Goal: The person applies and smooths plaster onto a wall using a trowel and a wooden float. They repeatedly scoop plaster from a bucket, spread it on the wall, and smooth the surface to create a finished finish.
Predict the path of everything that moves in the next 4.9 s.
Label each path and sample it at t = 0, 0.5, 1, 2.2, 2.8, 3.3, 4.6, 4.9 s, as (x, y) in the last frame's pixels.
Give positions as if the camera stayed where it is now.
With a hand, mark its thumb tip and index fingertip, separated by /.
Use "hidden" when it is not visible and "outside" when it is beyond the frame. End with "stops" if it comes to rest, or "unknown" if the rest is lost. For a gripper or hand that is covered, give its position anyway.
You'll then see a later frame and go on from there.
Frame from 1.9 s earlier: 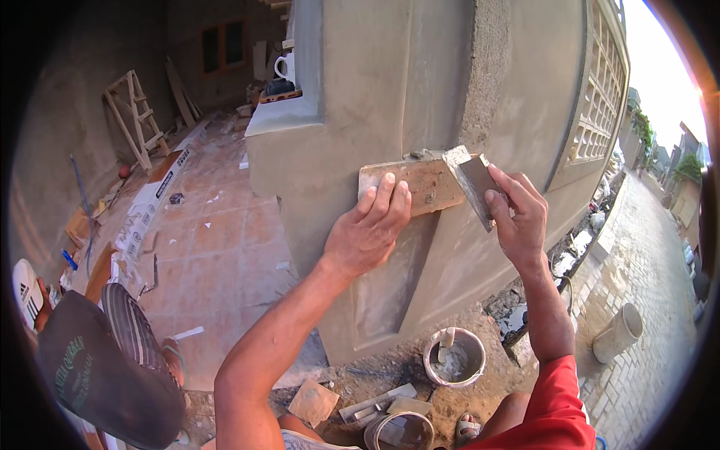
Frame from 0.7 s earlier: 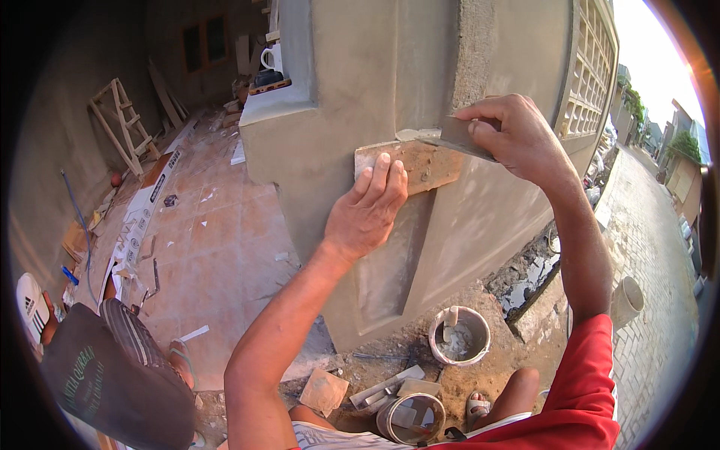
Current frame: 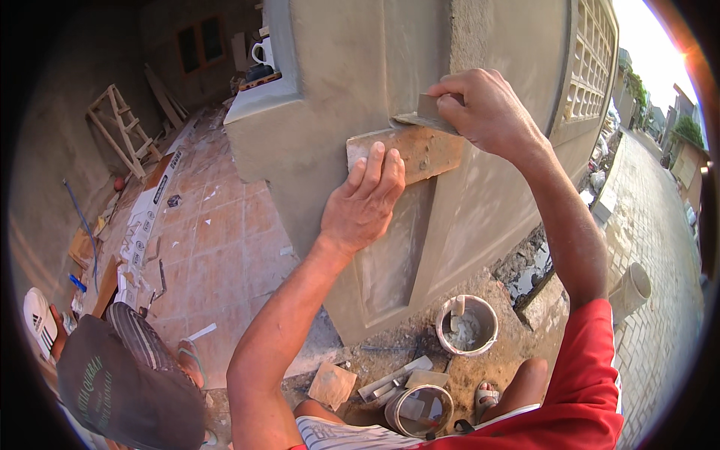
small metal trowel: (431, 114) (421, 121) (453, 122) (445, 123) (426, 115) (448, 120) (439, 116) (476, 111)
right hand: (453, 99)/(441, 98) (449, 108)/(443, 105) (475, 105)/(460, 102) (462, 107)/(448, 101) (448, 99)/(436, 97) (468, 99)/(450, 95) (462, 101)/(454, 103) (493, 92)/(479, 85)

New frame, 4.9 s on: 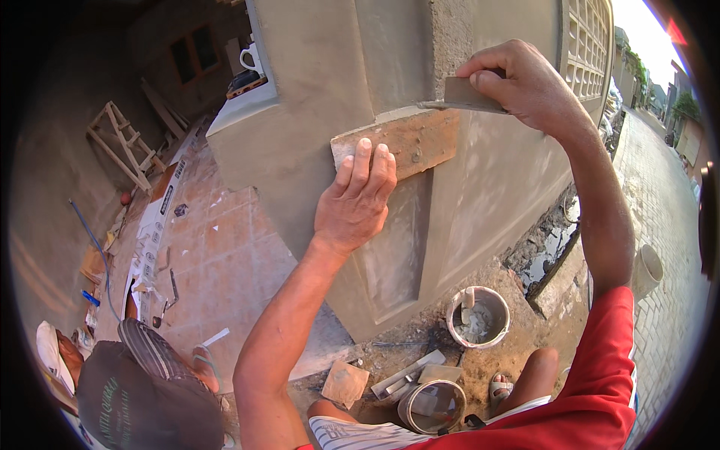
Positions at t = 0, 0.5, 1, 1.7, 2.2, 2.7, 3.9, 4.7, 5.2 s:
small metal trowel: (465, 97) (430, 127) (448, 148) (446, 107) (434, 109) (461, 94) (457, 97) (451, 111) (463, 99)
right hand: (480, 76)/(466, 70) (450, 128)/(443, 101) (472, 141)/(459, 117) (462, 92)/(447, 86) (450, 93)/(432, 87) (475, 76)/(457, 69) (467, 78)/(455, 74) (470, 97)/(456, 90) (481, 92)/(469, 77)

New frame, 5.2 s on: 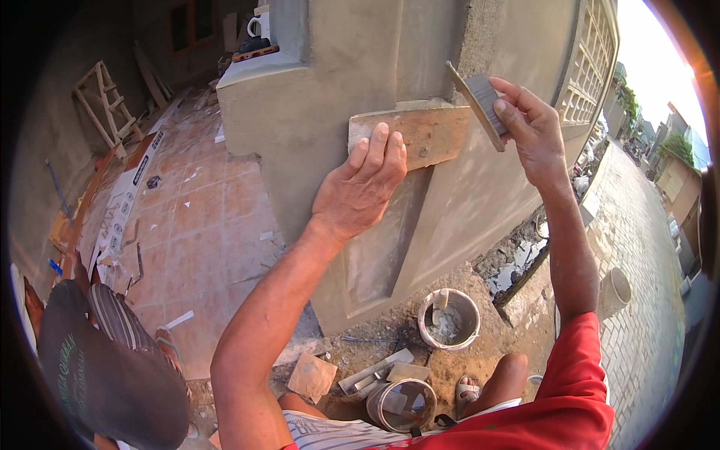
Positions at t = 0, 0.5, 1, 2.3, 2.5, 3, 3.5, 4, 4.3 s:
small metal trowel: (479, 103) (477, 134) (465, 105) (453, 101) (446, 100) (447, 105) (467, 95) (455, 97) (453, 106)
right hand: (499, 101)/(489, 84) (497, 130)/(489, 111) (480, 93)/(470, 89) (470, 83)/(460, 77) (466, 83)/(455, 79) (464, 86)/(453, 82) (486, 78)/(473, 73) (471, 79)/(461, 74) (468, 86)/(457, 79)

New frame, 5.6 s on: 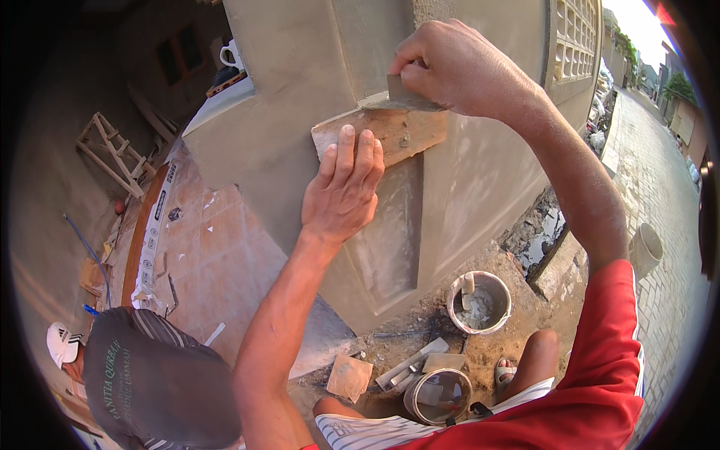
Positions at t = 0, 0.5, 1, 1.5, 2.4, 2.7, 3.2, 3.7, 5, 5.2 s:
small metal trowel: (404, 97) (390, 94) (378, 107) (392, 86) (384, 109) (383, 117) (416, 101) (434, 130) (391, 103) (408, 106)
flat wooden float board: (380, 135) (371, 136) (370, 141) (367, 140) (361, 139) (359, 140) (369, 135) (376, 133) (377, 138) (373, 138)
right hand: (424, 68)/(425, 76) (414, 69)/(424, 76) (400, 77)/(407, 88) (420, 63)/(430, 75) (410, 89)/(415, 96) (416, 103)/(416, 105) (437, 104)/(432, 73) (459, 124)/(444, 99) (403, 78)/(395, 79) (441, 79)/(452, 97)

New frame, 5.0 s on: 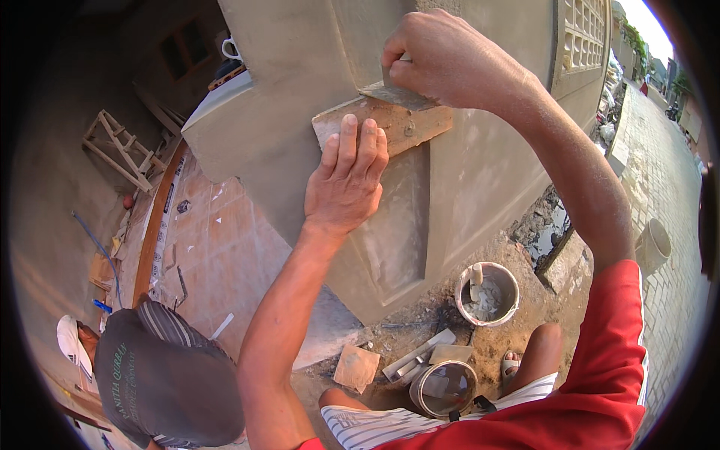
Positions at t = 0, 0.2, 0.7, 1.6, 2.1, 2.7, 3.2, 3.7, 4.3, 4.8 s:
small metal trowel: (396, 91) (413, 94) (404, 83) (427, 65) (410, 81) (400, 74) (392, 91) (414, 82) (418, 67) (418, 82)
right hand: (408, 65)/(400, 67) (446, 66)/(458, 84) (426, 63)/(436, 78) (452, 45)/(436, 51) (429, 59)/(419, 68) (421, 50)/(422, 65) (422, 65)/(433, 91) (443, 63)/(451, 83) (434, 43)/(421, 48) (436, 58)/(426, 70)

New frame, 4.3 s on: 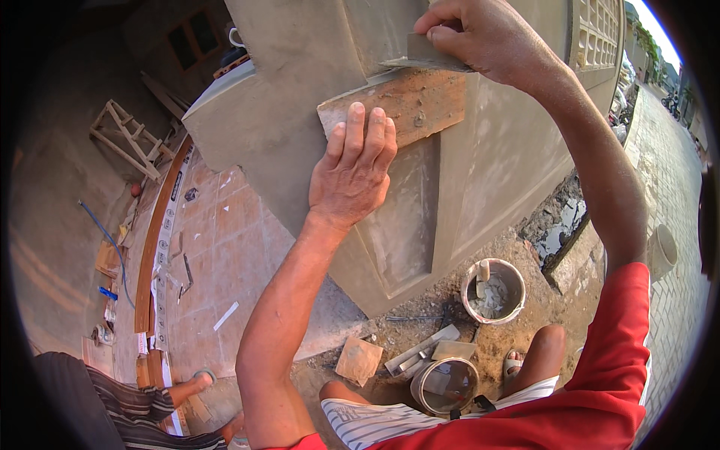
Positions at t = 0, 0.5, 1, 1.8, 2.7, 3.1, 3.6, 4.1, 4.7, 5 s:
small metal trowel: (428, 55) (427, 70) (431, 55) (423, 65) (466, 81) (463, 75) (415, 88) (480, 81) (441, 83) (475, 56)
left hand: (369, 162)/(389, 122) (369, 163)/(389, 123) (368, 162)/(388, 123) (369, 163)/(388, 122) (369, 163)/(386, 122) (369, 162)/(388, 123) (369, 164)/(388, 124) (372, 164)/(391, 122) (379, 162)/(391, 122) (384, 157)/(392, 121)
right hand: (444, 31)/(431, 36) (446, 46)/(435, 58) (453, 30)/(439, 33) (441, 41)/(439, 56) (485, 67)/(474, 57) (485, 65)/(467, 54) (437, 106)/(433, 70) (502, 81)/(489, 62) (467, 68)/(450, 53) (489, 42)/(471, 32)

